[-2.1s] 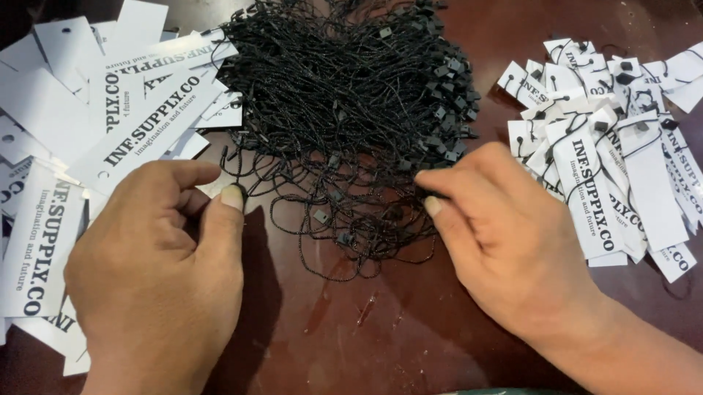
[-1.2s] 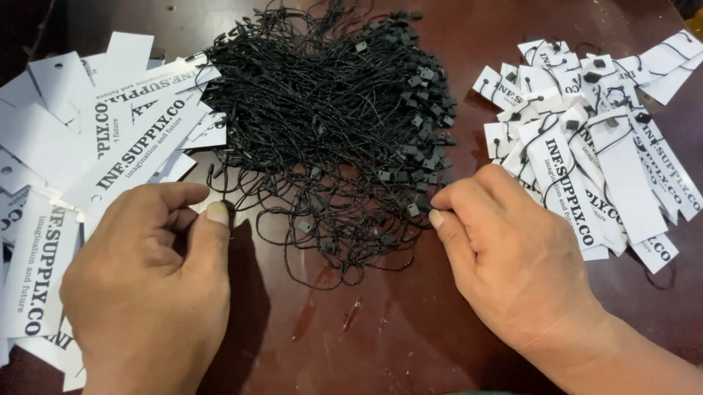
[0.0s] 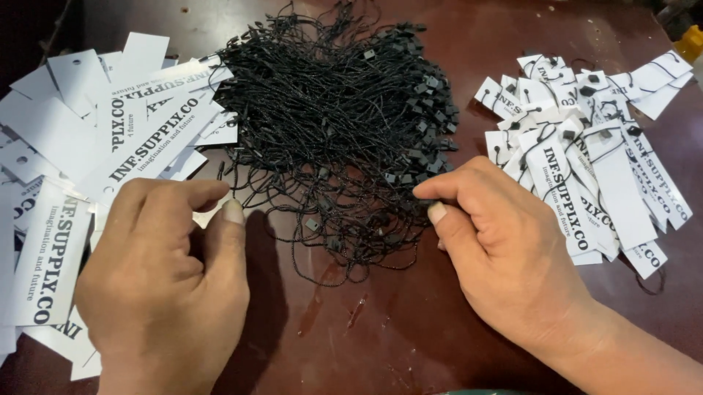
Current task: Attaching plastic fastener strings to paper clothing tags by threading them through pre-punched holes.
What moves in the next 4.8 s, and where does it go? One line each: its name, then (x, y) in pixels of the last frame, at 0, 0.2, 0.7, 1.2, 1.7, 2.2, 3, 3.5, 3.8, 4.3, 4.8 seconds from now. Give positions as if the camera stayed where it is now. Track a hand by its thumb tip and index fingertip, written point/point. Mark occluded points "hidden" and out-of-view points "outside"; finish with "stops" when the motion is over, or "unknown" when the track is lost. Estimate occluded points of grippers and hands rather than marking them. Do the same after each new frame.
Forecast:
white printed paper tag: (151, 149) (151, 149) (151, 149) (151, 149) (151, 149) (151, 149) (151, 149) (151, 149) (151, 149) (152, 150) (290, 214)
black fastener string: hidden (435, 194) (430, 196) (456, 195) (437, 179) (449, 207) (428, 229) (416, 242) (412, 236) (405, 240) (438, 207)
left hand: (222, 207)/(218, 196) (219, 213)/(227, 191) (255, 200)/(254, 190) (428, 225)/(415, 134) (356, 147)/(354, 160) (428, 190)/(430, 205) (453, 234)/(447, 231) (359, 207)/(356, 196) (176, 173)/(123, 144) (158, 171)/(102, 165) (214, 163)/(203, 144)
right hand: (443, 209)/(421, 198) (445, 204)/(429, 191) (443, 194)/(427, 189) (494, 163)/(491, 146) (522, 197)/(498, 189) (469, 212)/(442, 208) (457, 221)/(424, 220) (432, 227)/(423, 235) (422, 234)/(422, 241) (414, 238)/(415, 249) (453, 221)/(448, 223)

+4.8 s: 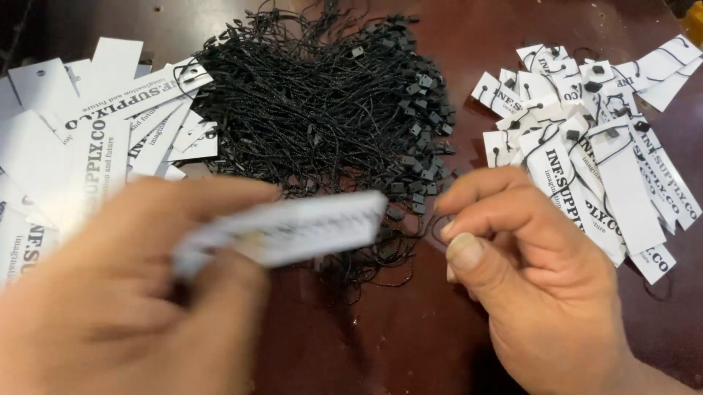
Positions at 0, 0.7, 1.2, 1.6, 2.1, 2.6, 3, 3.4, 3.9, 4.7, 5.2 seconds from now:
white printed paper tag: (280, 230) (402, 269) (457, 259) (469, 262) (483, 263) (493, 307) (486, 325) (493, 320) (488, 317) (553, 288) (541, 303)
black fastener string: (438, 227) (445, 255) hidden hidden hidden hidden hidden hidden hidden (506, 212) (485, 224)
left hand: (193, 184)/(180, 163) (404, 220)/(413, 172) (476, 297)/(470, 214) (481, 293)/(478, 212) (510, 289)/(491, 226) (503, 261)/(479, 250) (488, 240)/(463, 270) (477, 243)/(455, 259) (472, 236)/(437, 245) (433, 231)/(416, 238) (476, 249)/(458, 250)
right hand: (455, 243)/(449, 243) (454, 230)/(447, 240) (455, 220)/(459, 242) (465, 217)/(469, 233) (486, 215)/(491, 235) (527, 234)/(467, 239) (476, 276)/(466, 262) (490, 252)/(470, 237) (482, 260)/(458, 246) (524, 196)/(499, 196) (503, 227)/(461, 187)

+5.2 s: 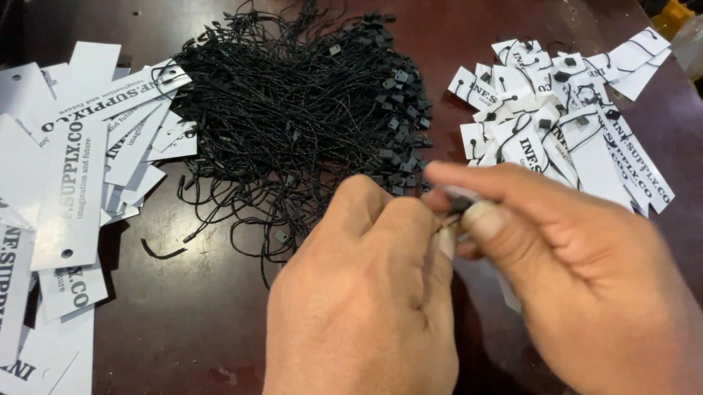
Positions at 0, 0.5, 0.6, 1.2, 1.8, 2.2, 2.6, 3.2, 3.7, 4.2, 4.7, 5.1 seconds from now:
white printed paper tag: (505, 283) (512, 289) (471, 218) (487, 278) (502, 247) (482, 251) (473, 239) (534, 198) (543, 165) stops
black fastener string: (453, 211) (459, 204) (451, 197) (464, 200) (476, 204) (453, 205) (458, 178) (499, 149) (537, 123) stops
left hand: (448, 237)/(432, 239) (450, 233)/(447, 247) (446, 229)/(442, 240) (468, 234)/(461, 253) (449, 225)/(443, 244) (426, 237)/(425, 244) (435, 236)/(439, 236) (198, 237)/(189, 225) (211, 239)/(203, 228) (321, 241)/(315, 231) (327, 238)/(318, 230) (327, 244)/(317, 236)
right hand: (469, 213)/(431, 177) (475, 202)/(442, 195) (477, 218)/(431, 196) (491, 229)/(455, 213) (504, 197)/(473, 188) (472, 211)/(467, 169) (478, 203)/(465, 182) (522, 140)/(516, 106) (351, 228)/(348, 220) (369, 230)/(372, 218) (370, 218)/(391, 229) (380, 215)/(395, 225)

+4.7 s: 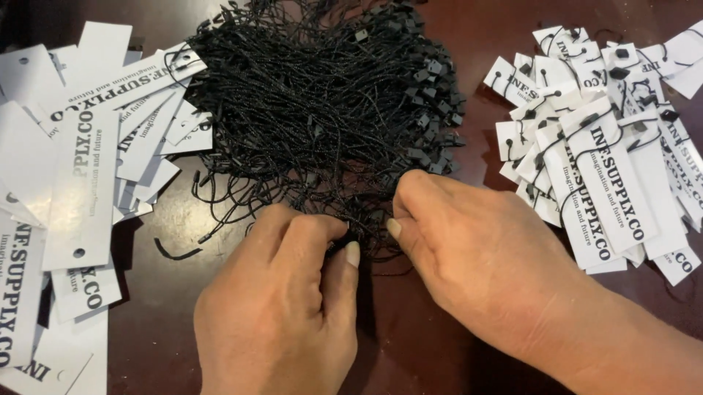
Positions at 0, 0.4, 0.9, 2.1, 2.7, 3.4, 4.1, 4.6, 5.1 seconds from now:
white printed paper tag: (82, 189) (82, 189) (82, 189) (82, 189) (82, 189) (82, 189) (82, 189) (82, 189) (99, 192)
black fastener string: hidden hidden hidden (422, 219) (444, 212) (438, 178) (425, 232) (414, 281) (416, 235)
left hand: (349, 245)/(340, 235) (349, 251)/(338, 242) (349, 250)/(337, 244) (347, 250)/(331, 256) (431, 269)/(436, 202) (309, 172)/(329, 194) (510, 292)/(474, 301) (387, 177)/(346, 160) (116, 238)/(50, 253)
right hand: (395, 223)/(417, 235) (406, 220)/(421, 231) (408, 226)/(420, 234) (449, 219)/(440, 216) (474, 199)/(462, 195) (513, 187)/(503, 173) (493, 231)/(456, 198) (433, 249)/(416, 243) (434, 233)/(429, 232)

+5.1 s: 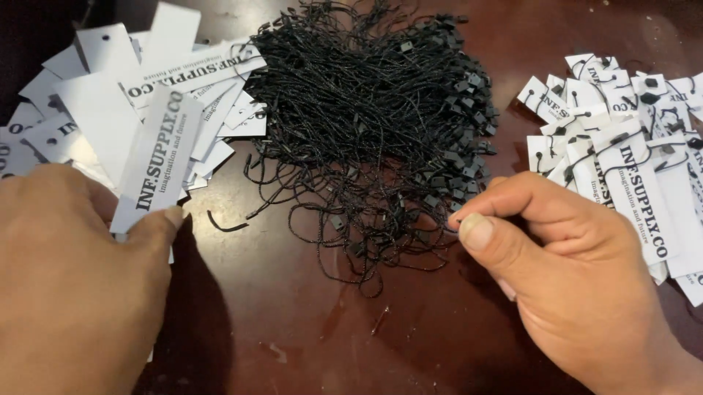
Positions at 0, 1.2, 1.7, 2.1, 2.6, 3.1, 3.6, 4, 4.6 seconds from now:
white printed paper tag: (158, 165) (483, 297) (478, 284) (501, 281) (491, 303) (488, 306) (466, 289) (461, 300) (454, 323)
black fastener string: (450, 227) (482, 215) (466, 220) (498, 273) (486, 237) (478, 230) (471, 225) (444, 236) (466, 239)
left hand: (170, 207)/(109, 215) (472, 231)/(474, 205) (485, 232)/(482, 206) (484, 245)/(494, 212) (494, 241)/(499, 238) (492, 241)/(501, 215) (441, 226)/(440, 173) (428, 229)/(419, 175) (445, 241)/(450, 245)
right hand: (468, 227)/(463, 225) (495, 216)/(482, 221) (489, 216)/(477, 225) (485, 221)/(480, 238) (496, 243)/(462, 249) (481, 238)/(470, 227) (481, 231)/(476, 230) (477, 226)/(479, 229) (495, 229)/(487, 228)

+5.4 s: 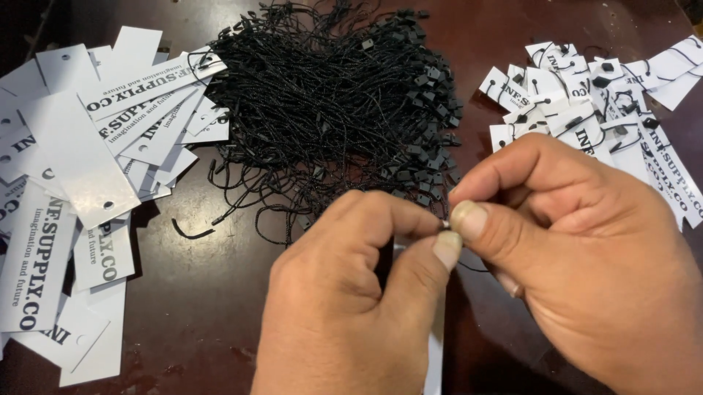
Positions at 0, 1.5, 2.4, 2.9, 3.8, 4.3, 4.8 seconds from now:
white printed paper tag: (435, 324) (460, 304) (461, 220) (503, 301) (521, 249) (455, 236) (461, 252)
black fastener string: (450, 225) (447, 218) (441, 181) (451, 224) (477, 224) (424, 199) (426, 203)
left hand: (441, 242)/(441, 249) (431, 239)/(449, 229) (395, 202)/(394, 214) (433, 237)/(415, 257) (443, 237)/(424, 260) (415, 225)/(407, 252) (418, 228)/(412, 239)
right hand: (451, 211)/(461, 202) (463, 224)/(437, 237) (489, 177)/(469, 175) (477, 183)/(438, 222) (494, 189)/(461, 194) (462, 210)/(439, 197) (461, 211)/(437, 200)

